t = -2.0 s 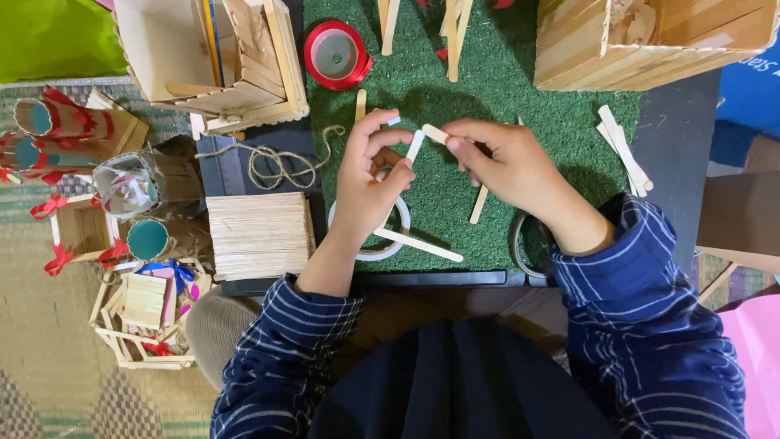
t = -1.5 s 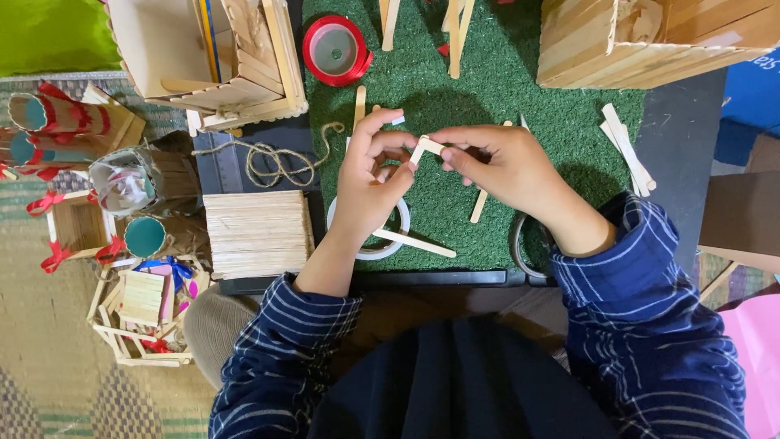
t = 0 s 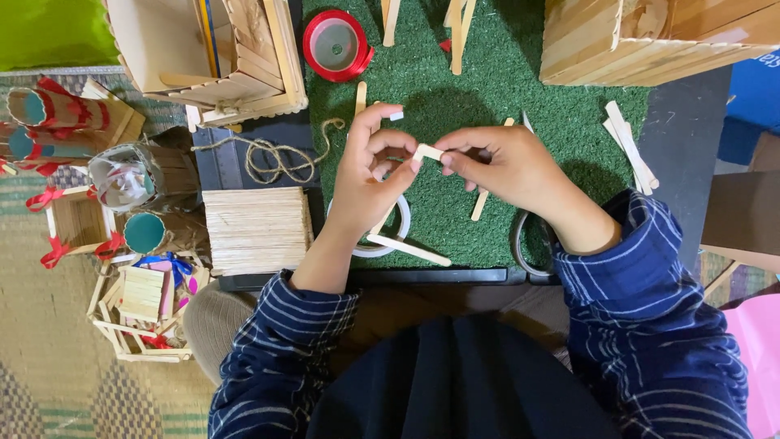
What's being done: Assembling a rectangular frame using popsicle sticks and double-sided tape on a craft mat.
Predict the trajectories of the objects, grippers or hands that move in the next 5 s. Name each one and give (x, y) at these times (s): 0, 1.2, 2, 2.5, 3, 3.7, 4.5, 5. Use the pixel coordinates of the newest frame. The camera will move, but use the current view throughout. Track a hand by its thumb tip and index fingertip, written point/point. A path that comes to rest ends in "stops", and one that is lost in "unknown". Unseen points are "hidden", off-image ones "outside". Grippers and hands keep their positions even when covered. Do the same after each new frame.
popsicle stick frame: (390, 213) (386, 207) (383, 187) (386, 189) (387, 185) (383, 186) (387, 181) (406, 195)
popsicle stick: (457, 161) (442, 163) (425, 124) (428, 128) (430, 119) (426, 125) (428, 112) (442, 126)
small piece of white double-sided tape: (396, 116) (378, 124) (338, 111) (346, 109) (339, 95) (338, 103) (335, 108) (356, 93)
left hand: (414, 164)/(398, 110) (403, 154)/(383, 116) (373, 129)/(341, 103) (381, 133)/(345, 98) (370, 127)/(337, 88) (379, 133)/(339, 93) (372, 127)/(337, 99) (376, 132)/(352, 85)
right hand: (450, 158)/(433, 149) (451, 154)/(434, 161) (480, 121)/(466, 110) (482, 119)/(471, 109) (486, 114)/(475, 103) (480, 120)/(466, 110) (489, 107)/(480, 94) (498, 105)/(492, 98)

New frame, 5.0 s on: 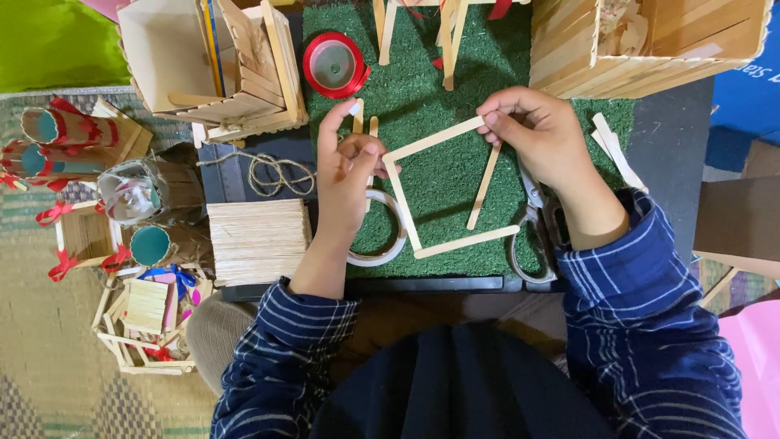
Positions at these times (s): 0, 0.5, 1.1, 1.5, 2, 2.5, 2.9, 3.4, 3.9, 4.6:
popsicle stick frame: (403, 205) (402, 224) (399, 244) (399, 245) (396, 245) (396, 210) (393, 200) (403, 205) (434, 217) (456, 242)
popsicle stick: (436, 139) (428, 159) (417, 179) (414, 181) (412, 180) (357, 148) (352, 145) (353, 146) (386, 170) (423, 194)
small piece of white double-sided tape: (355, 109) (335, 106) (432, 151) (436, 149) (446, 151) (486, 66) (485, 69) (484, 67) (488, 69) (449, 145)
left hand: (374, 145)/(351, 102) (362, 140)/(335, 100) (419, 180)/(432, 148) (415, 181)/(433, 146) (412, 183)/(426, 139) (361, 144)/(357, 107) (354, 139)/(349, 100) (355, 141)/(351, 102) (387, 150)/(391, 122) (428, 175)/(426, 147)
right hand: (490, 118)/(484, 112) (478, 134)/(470, 129) (453, 148)/(448, 138) (441, 150)/(442, 144) (450, 148)/(453, 146) (484, 108)/(488, 75) (480, 116)/(487, 77) (476, 122)/(485, 75) (487, 108)/(492, 78) (458, 144)/(459, 143)

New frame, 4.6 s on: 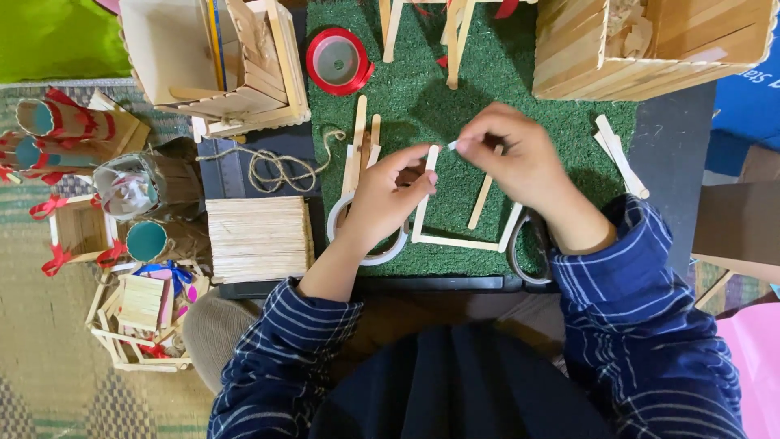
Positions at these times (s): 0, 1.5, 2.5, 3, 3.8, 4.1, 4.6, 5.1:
small piece of white double-sided tape: (453, 145) (434, 158) stops
left hand: (432, 175)/(430, 146) (431, 180)/(435, 159) (431, 181)/(435, 159) (430, 180)/(434, 159) (431, 180)/(434, 160) stops
right hand: (462, 143)/(464, 142) (446, 155)/(448, 157) (443, 158)/(445, 163) (446, 154)/(445, 159) (441, 157)/(450, 159) (440, 150)/(461, 151) (440, 150)/(439, 139) (438, 153)/(441, 150)

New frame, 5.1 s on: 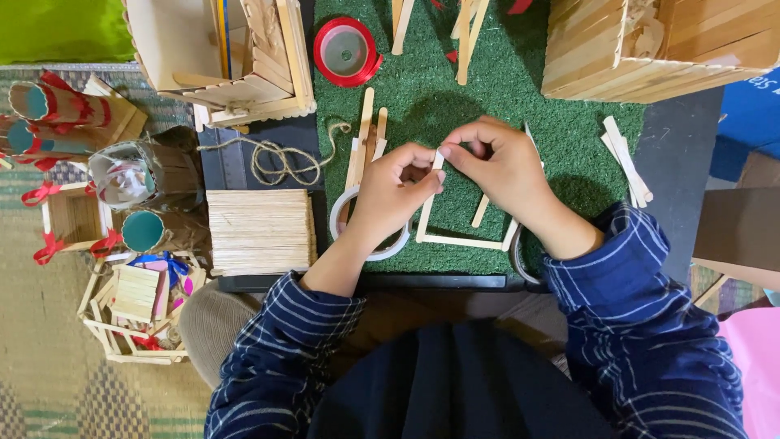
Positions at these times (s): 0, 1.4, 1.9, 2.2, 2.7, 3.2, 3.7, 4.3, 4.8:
left hand: (442, 174)/(444, 161) (445, 183)/(448, 178) (443, 176)/(444, 170) stops
right hand: (445, 150)/(449, 146) (451, 160)/(441, 156) (448, 150)/(447, 145) (450, 152)/(454, 147) (452, 151)/(455, 153) (444, 173)/(451, 173) (455, 154)/(455, 155) stops

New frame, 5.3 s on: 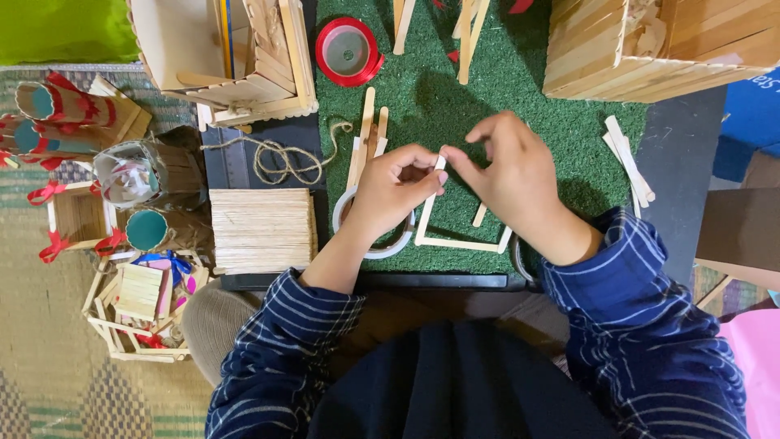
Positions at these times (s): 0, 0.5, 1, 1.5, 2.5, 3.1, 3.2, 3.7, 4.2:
right hand: (450, 148)/(470, 138) (457, 137)/(446, 144) (448, 150)/(440, 146) (445, 155)/(444, 147) (453, 150)/(442, 145) (448, 152)/(455, 162) (449, 156)/(449, 162) (447, 149)/(454, 150) (454, 144)/(467, 158)

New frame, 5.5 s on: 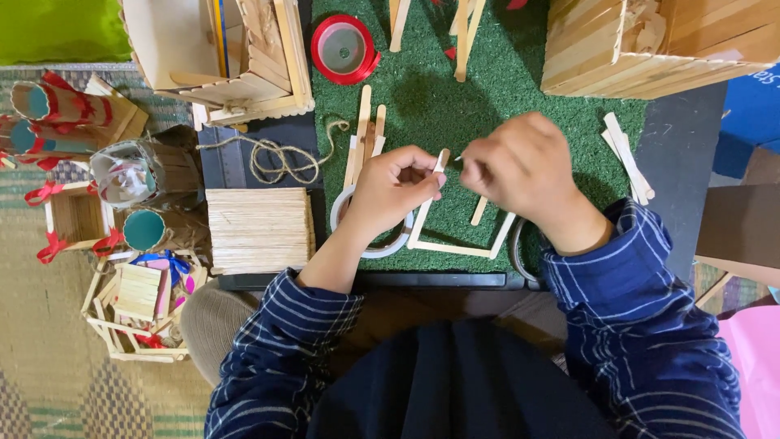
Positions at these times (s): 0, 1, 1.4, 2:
popsicle stick: (481, 207) (481, 207) (493, 182) (536, 121)
right hand: (479, 146)/(476, 150) (581, 124)/(548, 119) (498, 183)/(489, 181) (527, 134)/(529, 103)

